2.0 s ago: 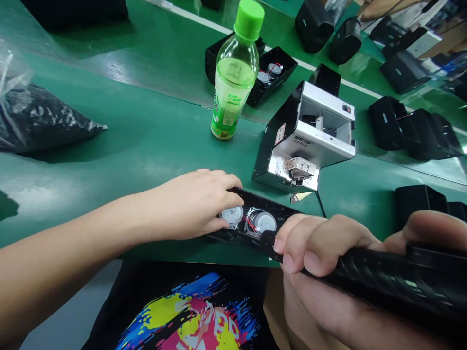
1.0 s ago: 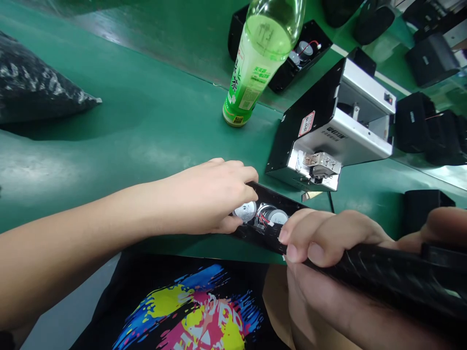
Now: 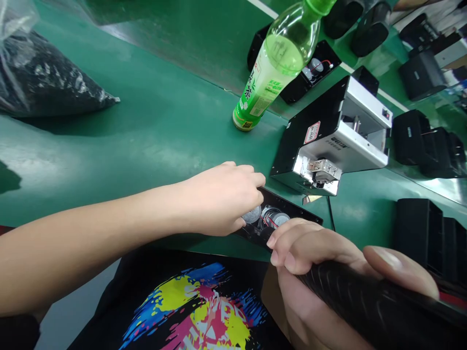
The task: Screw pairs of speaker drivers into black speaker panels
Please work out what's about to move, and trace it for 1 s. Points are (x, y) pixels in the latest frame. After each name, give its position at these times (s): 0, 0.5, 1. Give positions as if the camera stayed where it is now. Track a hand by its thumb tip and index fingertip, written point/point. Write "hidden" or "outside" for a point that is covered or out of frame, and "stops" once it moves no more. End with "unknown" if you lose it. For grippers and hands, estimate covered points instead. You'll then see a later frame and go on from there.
black electric screwdriver: (358, 301) (359, 299) (407, 269)
right hand: (344, 251)/(335, 270) (371, 274)/(378, 257) unknown

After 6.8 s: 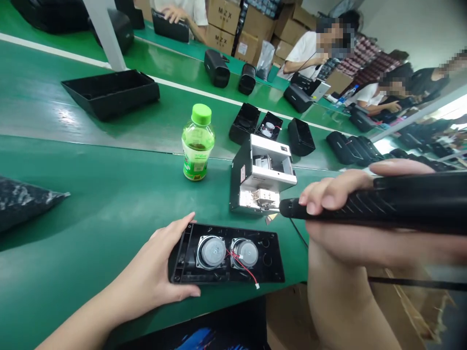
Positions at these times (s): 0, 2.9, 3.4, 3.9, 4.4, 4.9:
black electric screwdriver: hidden hidden (218, 310) (236, 299) (251, 290) (241, 292)
black speaker panel: (228, 255) (219, 260) (219, 258) stops
left hand: (198, 283)/(190, 216) (207, 294)/(201, 213) stops

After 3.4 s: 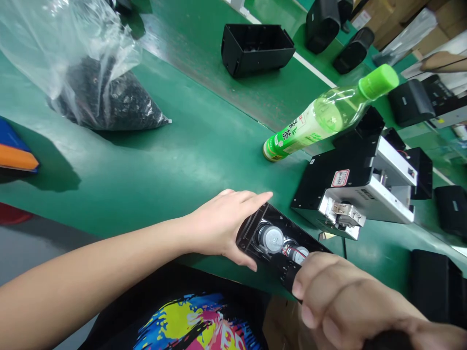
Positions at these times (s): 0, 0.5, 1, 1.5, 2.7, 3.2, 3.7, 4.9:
black electric screwdriver: (354, 326) (364, 324) (372, 322) (370, 320) (379, 325) (388, 331) (389, 335) hidden
left hand: (256, 268)/(275, 196) (256, 266)/(275, 195) (256, 269)/(278, 194) (256, 267)/(276, 194) (256, 269)/(276, 194) (253, 285)/(282, 191) (254, 271)/(285, 203) (251, 272)/(281, 204)

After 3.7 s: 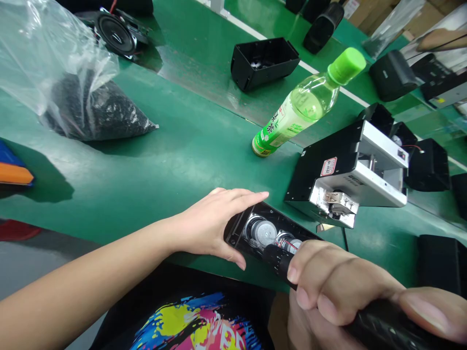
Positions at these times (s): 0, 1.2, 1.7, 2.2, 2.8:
black electric screwdriver: (365, 316) hidden outside outside outside
black speaker panel: (276, 239) (277, 239) (278, 239) (268, 241) (291, 248)
left hand: (248, 267)/(272, 196) (245, 268)/(270, 198) (242, 260)/(262, 189) (239, 256)/(250, 184) (255, 281)/(290, 189)

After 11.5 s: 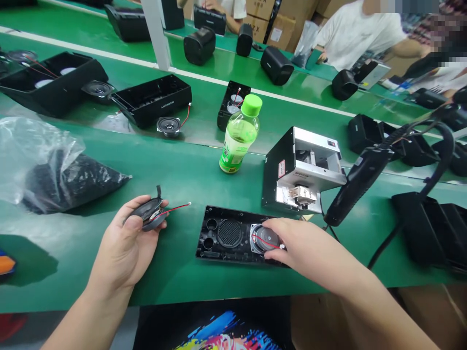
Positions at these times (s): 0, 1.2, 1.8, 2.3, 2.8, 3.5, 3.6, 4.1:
speaker driver with red wire: (148, 214) (216, 343) outside outside (227, 345) (230, 293) (241, 288) (248, 268)
left hand: (140, 216)/(149, 199) outside/(227, 280) outside/(232, 285) outside/(268, 328) outside/(267, 316) outside/(240, 239) (268, 347)/(251, 234) (251, 291)/(242, 220)
right hand: (271, 250)/(265, 232) (277, 318)/(267, 331) (295, 333)/(280, 335) outside/(274, 340) outside/(264, 340) (254, 322)/(262, 275) (259, 306)/(266, 272) (273, 280)/(274, 284)

